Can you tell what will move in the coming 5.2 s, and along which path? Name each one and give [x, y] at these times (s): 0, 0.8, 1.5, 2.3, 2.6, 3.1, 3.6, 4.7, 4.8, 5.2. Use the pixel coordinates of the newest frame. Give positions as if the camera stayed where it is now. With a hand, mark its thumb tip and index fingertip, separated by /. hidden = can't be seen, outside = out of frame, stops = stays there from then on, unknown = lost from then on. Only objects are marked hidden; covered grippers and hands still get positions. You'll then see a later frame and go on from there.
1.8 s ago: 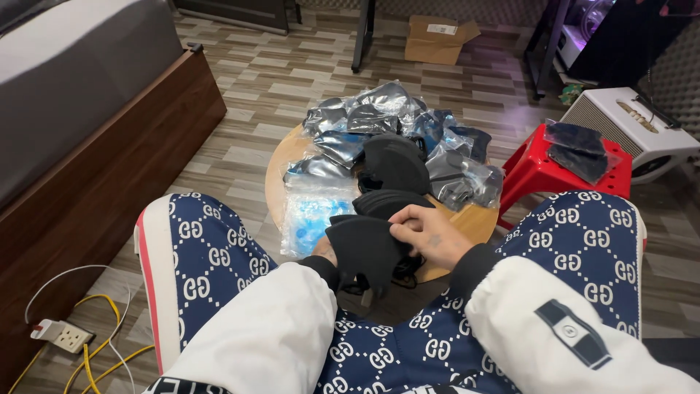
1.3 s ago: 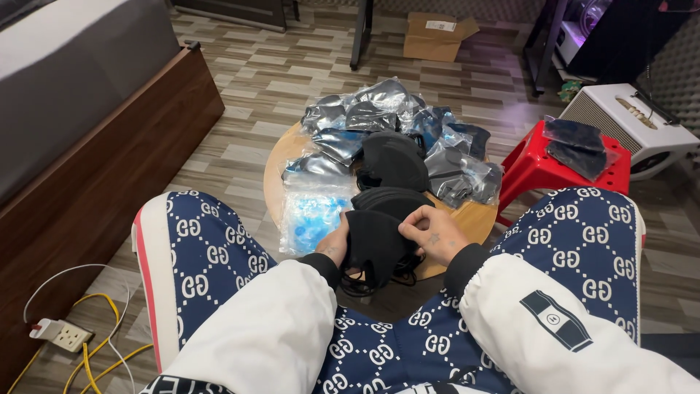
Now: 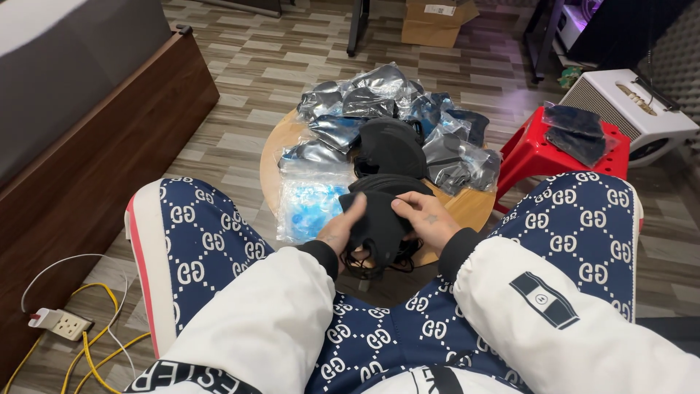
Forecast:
stack of black face masks: [372, 228] [352, 223] [350, 218] [367, 232] [373, 234] [378, 224] [375, 228] [358, 228] [357, 228] [347, 220]
black face mask: [389, 186] [391, 195] [423, 202] [375, 225] [378, 229] hidden hidden hidden hidden hidden
black face mask: hidden hidden hidden [393, 186] [393, 186] [393, 186] [393, 186] [398, 197] [407, 197] [398, 221]
left hand: [366, 189]/[362, 208] [340, 204]/[329, 217] [336, 201]/[326, 215] [366, 194]/[364, 212] [371, 187]/[361, 215] [347, 182]/[361, 178] [378, 204]/[369, 213] [349, 210]/[335, 220] [345, 210]/[332, 220] [339, 203]/[329, 210]
right hand: [393, 202]/[391, 203] [410, 207]/[422, 183] [446, 180]/[443, 179] [397, 209]/[404, 207] [397, 208]/[404, 203] [399, 207]/[395, 217] [394, 204]/[393, 211] [425, 187]/[434, 179] [433, 179]/[435, 175] [421, 197]/[417, 194]

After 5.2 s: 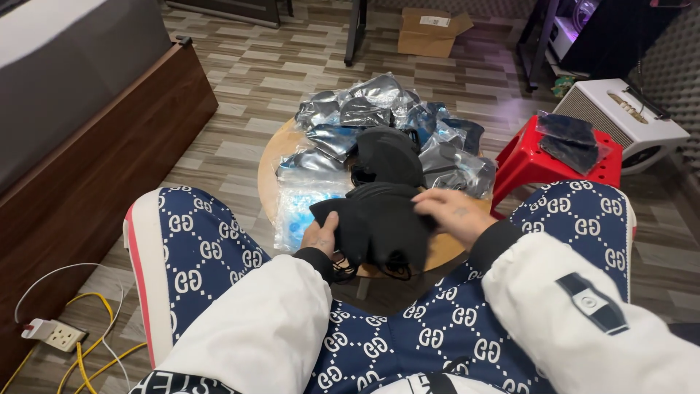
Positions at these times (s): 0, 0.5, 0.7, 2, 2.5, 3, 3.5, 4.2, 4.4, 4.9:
stack of black face masks: [345, 228] [362, 238] [367, 235] [355, 236] [357, 231] [350, 226] [350, 240] [370, 237] [371, 234] [375, 230]
black face mask: [394, 228] [371, 230] [370, 230] hidden hidden hidden hidden hidden hidden hidden
black face mask: hidden [385, 196] [385, 196] [385, 196] [388, 202] [406, 207] [363, 234] [373, 230] hidden hidden
left hand: [337, 210]/[326, 218] [358, 209]/[353, 214] [350, 193]/[344, 219] [345, 218]/[333, 224] [343, 215]/[332, 222] [331, 210]/[321, 218] [342, 206]/[335, 211] [355, 196]/[350, 216] [359, 204]/[354, 218] [342, 189]/[359, 185]
right hand: [416, 205]/[413, 201] [392, 217]/[399, 213] [394, 216]/[401, 210] [402, 207]/[411, 195] [409, 209]/[419, 186] [430, 185]/[430, 176] [395, 220]/[396, 213] [399, 212]/[406, 207] [388, 215]/[391, 212] [392, 211]/[386, 221]

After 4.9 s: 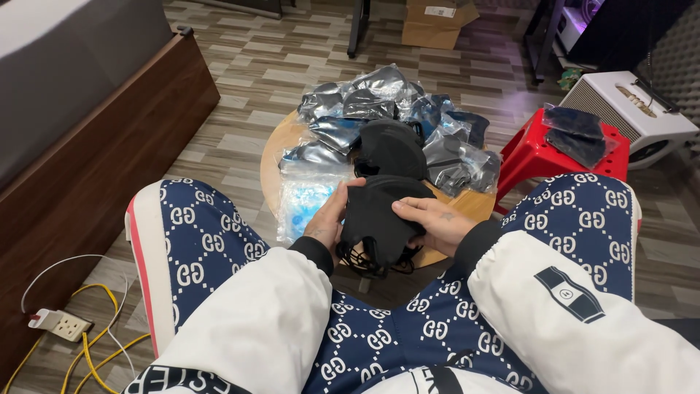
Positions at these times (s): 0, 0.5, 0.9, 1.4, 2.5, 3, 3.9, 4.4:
stack of black face masks: [376, 223] [373, 230] [355, 227] [357, 229] [355, 234] [372, 227] [376, 221] [379, 231]
black face mask: [394, 183] [394, 183] [394, 183] [387, 195] [362, 224] [374, 219] hidden hidden
left hand: [344, 182]/[360, 178] [360, 207]/[353, 214] [343, 211]/[331, 220] [345, 212]/[332, 220] [325, 211]/[346, 208] [364, 188]/[361, 209] [343, 183]/[358, 178] [382, 205]/[370, 215]
right hand: [394, 204]/[387, 214] [388, 205]/[390, 212] [400, 202]/[406, 193] [409, 207]/[420, 181] [386, 208]/[382, 203] [397, 203]/[401, 202] [398, 200]/[393, 210] [391, 196]/[390, 201]

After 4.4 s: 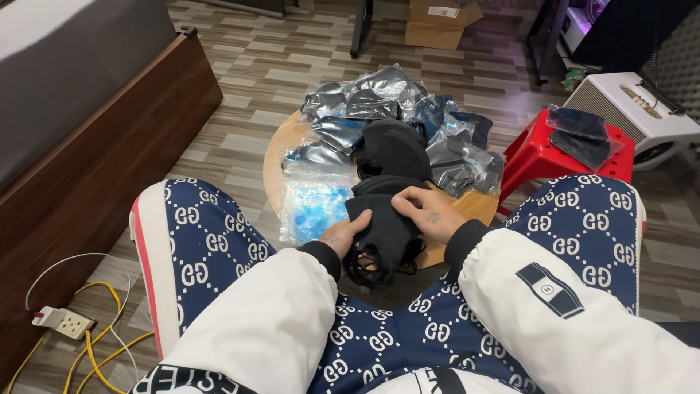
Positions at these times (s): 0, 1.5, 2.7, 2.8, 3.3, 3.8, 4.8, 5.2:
stack of black face masks: [381, 233] [353, 222] [377, 231] [377, 230] [376, 223] [373, 231] [356, 225] [351, 220]
black face mask: [392, 186] [422, 192] [381, 222] [380, 224] hidden hidden hidden hidden
black face mask: hidden hidden [392, 185] [392, 185] [392, 185] [392, 185] [395, 195] [419, 196]
left hand: [384, 207]/[372, 216] [340, 207]/[325, 217] [364, 185]/[356, 215] [365, 194]/[357, 212] [345, 182]/[361, 175] [364, 206]/[355, 215] [343, 206]/[326, 215] [337, 201]/[323, 209]
right hand: [393, 198]/[392, 203] [450, 176]/[451, 170] [403, 208]/[410, 203] [402, 208]/[409, 201] [398, 205]/[394, 215] [392, 202]/[393, 205] [419, 186]/[422, 173] [445, 177]/[442, 174]

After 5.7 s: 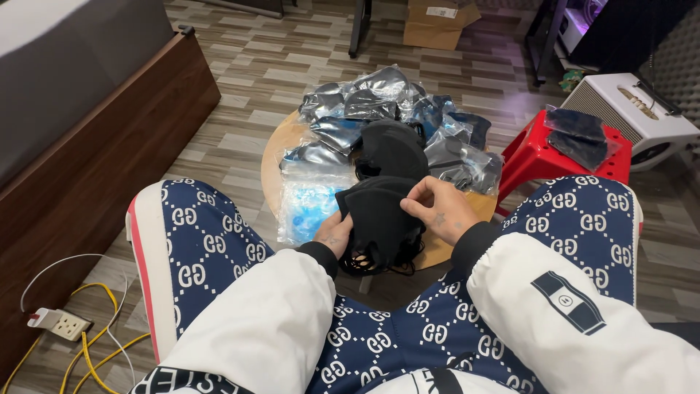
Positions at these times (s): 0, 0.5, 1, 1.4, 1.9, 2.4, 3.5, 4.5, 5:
black face mask: hidden [391, 186] [391, 186] [391, 186] [391, 186] [387, 193] [378, 222] [380, 224] hidden
left hand: [362, 202]/[355, 203] [366, 191]/[359, 211] [345, 180]/[358, 172] [356, 186]/[367, 188] [347, 212]/[329, 217] [354, 209]/[336, 214] [355, 203]/[340, 207] [373, 192]/[367, 202] [343, 180]/[364, 179]
right hand: [404, 204]/[410, 202] [402, 208]/[411, 203] [397, 201]/[394, 213] [394, 198]/[392, 212] [403, 203]/[410, 192] [407, 204]/[419, 179] [407, 204]/[404, 198] [396, 200]/[398, 204] [395, 198]/[391, 212]

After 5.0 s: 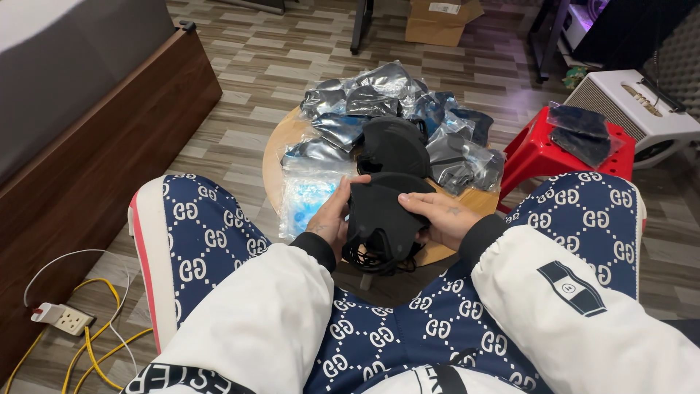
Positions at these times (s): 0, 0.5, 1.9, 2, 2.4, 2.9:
stack of black face masks: [382, 221] [362, 222] [360, 220] [358, 217] [363, 227] [373, 230]
black face mask: [398, 181] [398, 181] [412, 175] [426, 173] [381, 219] [383, 220]
left hand: [346, 177]/[366, 175] [355, 207]/[339, 211] [348, 203]/[332, 207] [349, 199]/[331, 205] [362, 198]/[349, 199] [370, 203]/[365, 203]
right hand: [398, 195]/[394, 209] [399, 196]/[405, 194] [441, 163]/[437, 156] [458, 159]/[452, 151] [410, 204]/[405, 199] [403, 204]/[412, 204]

